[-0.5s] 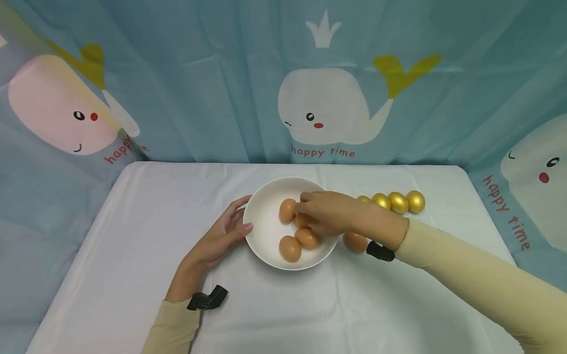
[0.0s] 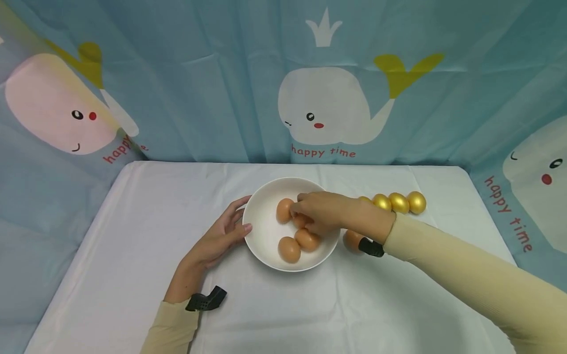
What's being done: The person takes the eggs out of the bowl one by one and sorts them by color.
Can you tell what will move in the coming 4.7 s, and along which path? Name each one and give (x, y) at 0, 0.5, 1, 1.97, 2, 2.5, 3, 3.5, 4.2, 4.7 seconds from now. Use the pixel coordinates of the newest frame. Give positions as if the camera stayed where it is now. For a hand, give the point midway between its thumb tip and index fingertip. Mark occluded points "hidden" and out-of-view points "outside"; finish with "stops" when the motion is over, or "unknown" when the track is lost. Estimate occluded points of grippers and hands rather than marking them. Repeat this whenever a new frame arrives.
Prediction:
brown egg: (301, 220) (303, 224) (308, 219) (341, 211) (343, 211) (361, 212) (374, 216) (377, 224) (376, 232) (374, 232)
right hand: (297, 224) (298, 227) (299, 222) (337, 215) (338, 215) (357, 215) (369, 217) (372, 224) (368, 230) (367, 229)

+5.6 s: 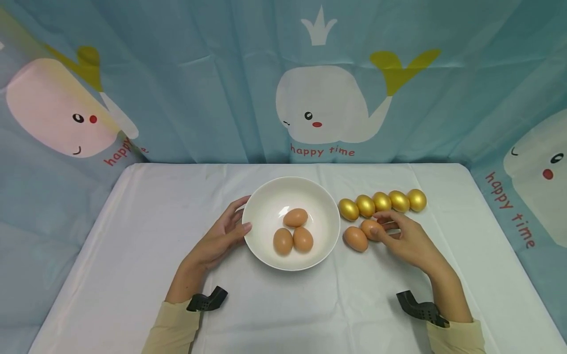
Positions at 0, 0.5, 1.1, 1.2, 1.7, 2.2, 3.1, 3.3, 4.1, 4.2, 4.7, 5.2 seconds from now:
right hand: (370, 226) (378, 217) (362, 208) (360, 205) (342, 198) (323, 198) (287, 210) (284, 214) (283, 220) stops

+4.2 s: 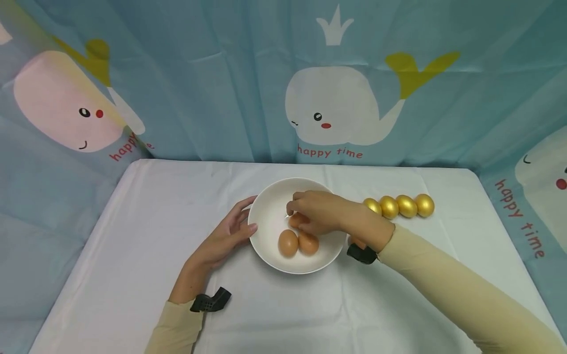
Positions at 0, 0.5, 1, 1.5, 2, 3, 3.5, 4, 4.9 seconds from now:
brown egg: (299, 220) (298, 221) (297, 221) (298, 213) (304, 209) (351, 213) (374, 209) (386, 212) (398, 220)
right hand: (290, 222) (291, 223) (289, 224) (288, 219) (296, 213) (346, 214) (368, 210) (381, 211) (393, 219)

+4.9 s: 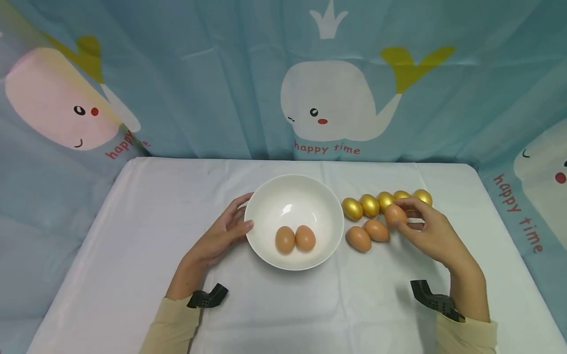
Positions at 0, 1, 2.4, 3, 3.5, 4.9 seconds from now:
brown egg: (395, 216) (396, 229) stops
right hand: (391, 215) (386, 224) (391, 219) (388, 207) (359, 204) (288, 229)

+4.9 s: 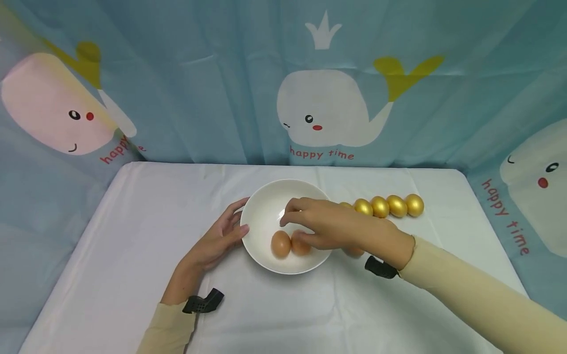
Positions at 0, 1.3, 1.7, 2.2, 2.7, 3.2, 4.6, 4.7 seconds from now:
brown egg: (281, 244) (273, 247) (274, 246) (281, 243) (285, 239) (293, 226) (391, 213) (395, 212)
right hand: (284, 233) (270, 249) (272, 247) (275, 246) (278, 242) (283, 232) (388, 212) (391, 211)

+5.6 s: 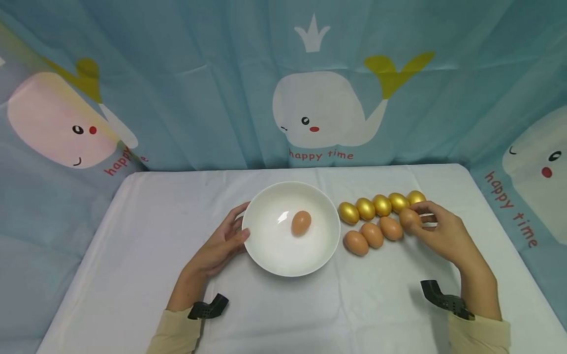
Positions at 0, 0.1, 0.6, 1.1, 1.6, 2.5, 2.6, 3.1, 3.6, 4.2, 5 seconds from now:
right hand: (405, 217) (404, 217) (402, 220) (401, 221) (402, 220) (401, 203) (389, 203) (349, 197) (310, 207) (289, 221) (283, 225)

